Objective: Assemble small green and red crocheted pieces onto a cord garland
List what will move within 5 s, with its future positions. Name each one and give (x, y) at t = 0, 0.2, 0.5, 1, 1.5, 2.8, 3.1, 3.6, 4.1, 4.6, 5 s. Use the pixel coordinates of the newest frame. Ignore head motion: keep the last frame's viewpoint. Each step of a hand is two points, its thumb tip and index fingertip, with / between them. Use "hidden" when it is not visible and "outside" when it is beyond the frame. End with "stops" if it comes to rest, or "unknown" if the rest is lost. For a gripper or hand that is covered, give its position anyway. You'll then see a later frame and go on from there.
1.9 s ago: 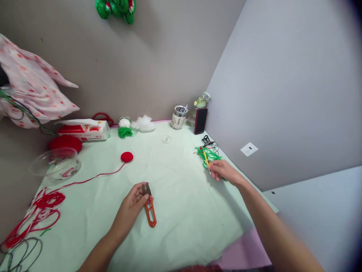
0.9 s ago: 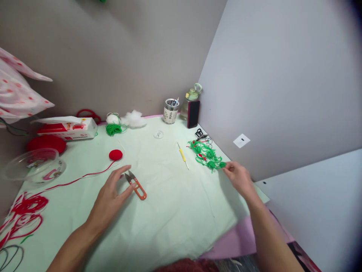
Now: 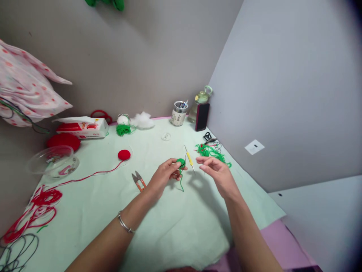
small green crocheted ball with yarn tail: (181, 163) (185, 168) (171, 165) (161, 171) (158, 171) (153, 170) (150, 168) (141, 168) (113, 199) hidden hidden
green crocheted stem with loop and leaf: hidden hidden hidden hidden hidden (216, 140) (204, 143) (178, 156) (145, 174) (151, 172) (153, 169)
left hand: (184, 163)/(183, 166) (190, 169)/(188, 169) (171, 165)/(173, 168) (163, 174)/(163, 170) (158, 174)/(160, 169) (154, 174)/(153, 168) (152, 168)/(150, 166) (141, 167)/(145, 169) (130, 176)/(131, 179) (143, 173)/(144, 175) (143, 175)/(143, 171)
right hand: (201, 165)/(204, 169) (190, 166)/(193, 169) (222, 157)/(224, 159) (222, 161)/(223, 165) (213, 160)/(214, 164) (221, 140)/(221, 141) (207, 140)/(207, 141) (163, 170)/(166, 172) (158, 185)/(160, 188) (163, 170)/(161, 173) (164, 167)/(165, 169)

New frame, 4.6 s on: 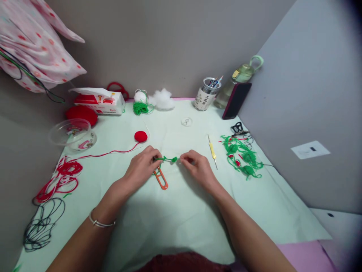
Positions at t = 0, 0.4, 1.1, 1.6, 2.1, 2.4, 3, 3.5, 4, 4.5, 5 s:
orange thread snips: (160, 177) (160, 177) (160, 177) (156, 169) (178, 160) (175, 165) (173, 165) (173, 165) (168, 168) (182, 172) (182, 172)
small green crocheted ball with yarn tail: hidden hidden (156, 178) (123, 164) (143, 179) (148, 181) (154, 185) (153, 185) (131, 175) (135, 178) (150, 170)
green crocheted stem with loop and leaf: (169, 159) (173, 158) (168, 158) (130, 141) (153, 160) (158, 161) (162, 163) (162, 162) (134, 151) (142, 155) (162, 163)
left hand: (161, 160)/(161, 162) (161, 162)/(161, 157) (170, 159)/(169, 160) (131, 137)/(126, 140) (154, 156)/(151, 158) (158, 158)/(156, 162) (166, 164)/(162, 165) (164, 162)/(162, 165) (136, 150)/(133, 152) (144, 154)/(142, 155) (160, 145)/(160, 144)
right hand: (182, 160)/(180, 162) (187, 158)/(186, 160) (208, 148)/(208, 144) (158, 185)/(157, 179) (180, 162)/(175, 158) (170, 170)/(170, 161) (171, 170)/(170, 165) (170, 171)/(169, 164) (166, 162)/(166, 166) (195, 144)/(192, 145) (172, 175)/(169, 164)

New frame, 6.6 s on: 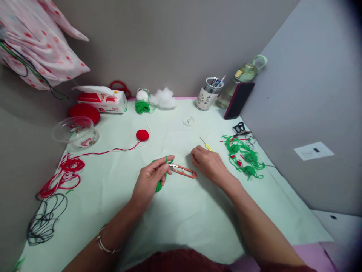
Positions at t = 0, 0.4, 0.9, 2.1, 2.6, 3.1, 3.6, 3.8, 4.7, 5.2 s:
small green crocheted ball with yarn tail: (158, 186) (163, 187) hidden hidden hidden hidden (173, 176) (173, 176) (169, 178) (170, 177)
thin metal yarn needle: hidden (188, 156) (175, 165) (175, 165) (174, 166) (174, 167) (177, 165) (176, 166) (172, 169) (175, 168)
left hand: (169, 163)/(174, 158) (170, 167)/(176, 159) (172, 172)/(180, 161) (172, 173)/(178, 160) (171, 174)/(177, 159) (169, 174)/(179, 160) (168, 174)/(179, 161) (168, 174)/(179, 163) (167, 169)/(168, 173) (167, 170)/(163, 173)
right hand: (198, 157)/(194, 159) (189, 160)/(188, 160) (176, 169)/(172, 171) (178, 170)/(173, 173) (177, 169)/(171, 170) (177, 169)/(171, 170) (176, 169)/(174, 174) (176, 168)/(175, 173) (175, 174)/(169, 175) (178, 169)/(175, 171)

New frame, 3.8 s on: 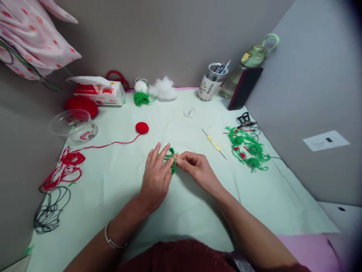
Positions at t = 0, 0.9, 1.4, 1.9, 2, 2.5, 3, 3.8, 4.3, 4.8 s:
small green crocheted ball with yarn tail: (173, 168) (169, 171) (170, 169) (174, 171) (175, 171) (180, 173) (181, 167) (164, 132) (177, 114) (151, 132)
thin metal yarn needle: (175, 159) (171, 162) (175, 160) (182, 158) (189, 154) (194, 152) (200, 142) (190, 76) (190, 68) (179, 71)
left hand: (168, 167)/(179, 156) (167, 162)/(167, 166) (166, 162)/(162, 166) (175, 168)/(177, 164) (177, 171)/(180, 167) (182, 175)/(180, 177) (176, 166)/(174, 164) (162, 99)/(162, 109) (160, 115)/(156, 105) (157, 105)/(161, 118)
right hand: (176, 160)/(174, 166) (175, 167)/(169, 168) (178, 162)/(174, 164) (183, 157)/(183, 160) (187, 154)/(189, 158) (199, 148)/(200, 155) (202, 144)/(200, 153) (194, 77)/(190, 82) (186, 78)/(186, 82) (177, 81)/(177, 87)

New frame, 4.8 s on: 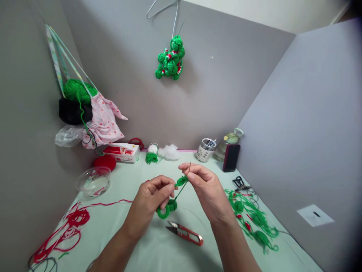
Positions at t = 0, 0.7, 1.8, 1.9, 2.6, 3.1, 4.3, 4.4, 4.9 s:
small green crocheted ball with yarn tail: (172, 205) (166, 196) (173, 208) (173, 208) (171, 207) (171, 207) (185, 196) (169, 205) (173, 199)
green crocheted stem with loop and leaf: (175, 190) (168, 185) (173, 185) (175, 184) (177, 186) (173, 182) (176, 188) (176, 187) (172, 183)
thin metal yarn needle: (189, 168) (179, 182) hidden hidden (185, 168) (177, 171) (180, 182) (180, 181) (176, 183)
left hand: (175, 184)/(175, 190) (171, 182)/(171, 186) (176, 185)/(173, 194) (176, 186)/(172, 194) (178, 186)/(183, 186) (171, 188)/(176, 192) (172, 186)/(178, 187) (172, 186)/(178, 188) (167, 185)/(174, 189)
right hand: (188, 174)/(188, 176) (182, 183)/(176, 184) (178, 183)/(175, 186) (178, 182)/(175, 186) (182, 174)/(182, 174) (175, 178)/(174, 180) (183, 180)/(179, 183) (183, 180)/(179, 183) (181, 187)/(172, 183)

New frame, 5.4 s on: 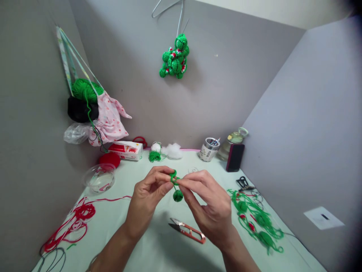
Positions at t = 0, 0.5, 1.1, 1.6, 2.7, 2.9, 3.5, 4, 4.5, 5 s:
small green crocheted ball with yarn tail: (178, 196) (172, 203) (163, 201) (158, 213) (181, 210) (179, 209) (183, 216) (174, 188) (173, 182) (174, 182)
green crocheted stem with loop and leaf: (174, 178) (177, 183) (173, 184) (177, 188) (171, 218) (175, 221) (182, 222) (183, 198) (183, 192) (183, 194)
thin metal yarn needle: (178, 181) (180, 184) (179, 180) (184, 178) (191, 187) (197, 181) (199, 181) (206, 174) (187, 178) (185, 178)
left hand: (171, 182)/(173, 185) (171, 182)/(174, 187) (167, 179)/(170, 185) (173, 189)/(173, 195) (183, 198)/(176, 202) (184, 199)/(178, 202) (187, 205)/(182, 209) (182, 193)/(182, 184) (178, 187)/(178, 175) (178, 187)/(176, 173)
right hand: (184, 188)/(173, 182) (186, 188)/(176, 184) (184, 185)/(176, 189) (185, 179)/(176, 177) (193, 175)/(193, 178) (198, 169)/(197, 173) (199, 170)/(199, 173) (210, 168)/(210, 171) (198, 173)/(198, 174) (192, 172)/(193, 174)

